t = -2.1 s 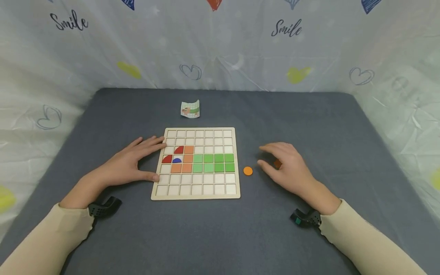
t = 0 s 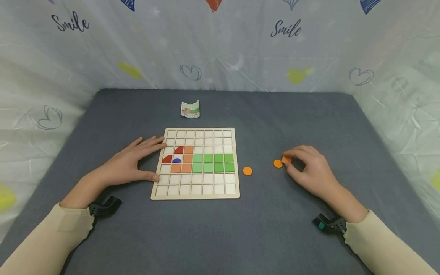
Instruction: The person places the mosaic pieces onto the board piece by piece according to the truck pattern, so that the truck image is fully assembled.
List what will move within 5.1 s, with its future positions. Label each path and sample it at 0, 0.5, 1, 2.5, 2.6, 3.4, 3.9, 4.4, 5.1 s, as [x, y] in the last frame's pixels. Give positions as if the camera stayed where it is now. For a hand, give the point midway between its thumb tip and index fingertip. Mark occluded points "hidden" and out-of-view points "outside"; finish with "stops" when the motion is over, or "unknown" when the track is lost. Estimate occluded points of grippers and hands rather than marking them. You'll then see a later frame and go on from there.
orange square tile: [286, 160] [269, 158] [243, 160] [172, 168] [169, 168] stops
right hand: [284, 160] [266, 159] [239, 160] [168, 169] [165, 169] [162, 172] [162, 171] [175, 175] [225, 170]

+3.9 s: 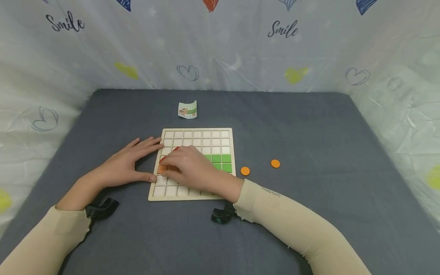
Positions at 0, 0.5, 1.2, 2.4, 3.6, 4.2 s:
orange round tile: [245, 171] [245, 171] [245, 171] [242, 170] [217, 178] [217, 178]
right hand: [160, 172] [172, 176] [222, 171] [238, 173] [213, 179] [224, 174]

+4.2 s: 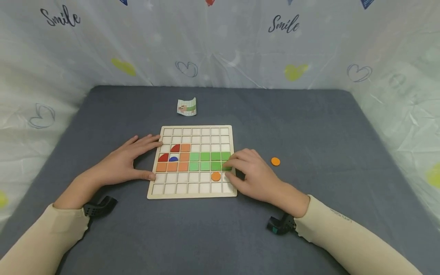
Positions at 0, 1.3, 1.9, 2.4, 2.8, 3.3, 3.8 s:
orange round tile: [276, 161] [275, 161] [263, 164] [236, 171] [211, 178] [186, 183] [174, 180]
right hand: [223, 172] [271, 162] [260, 164] [232, 172] [206, 179] [182, 184] [169, 181]

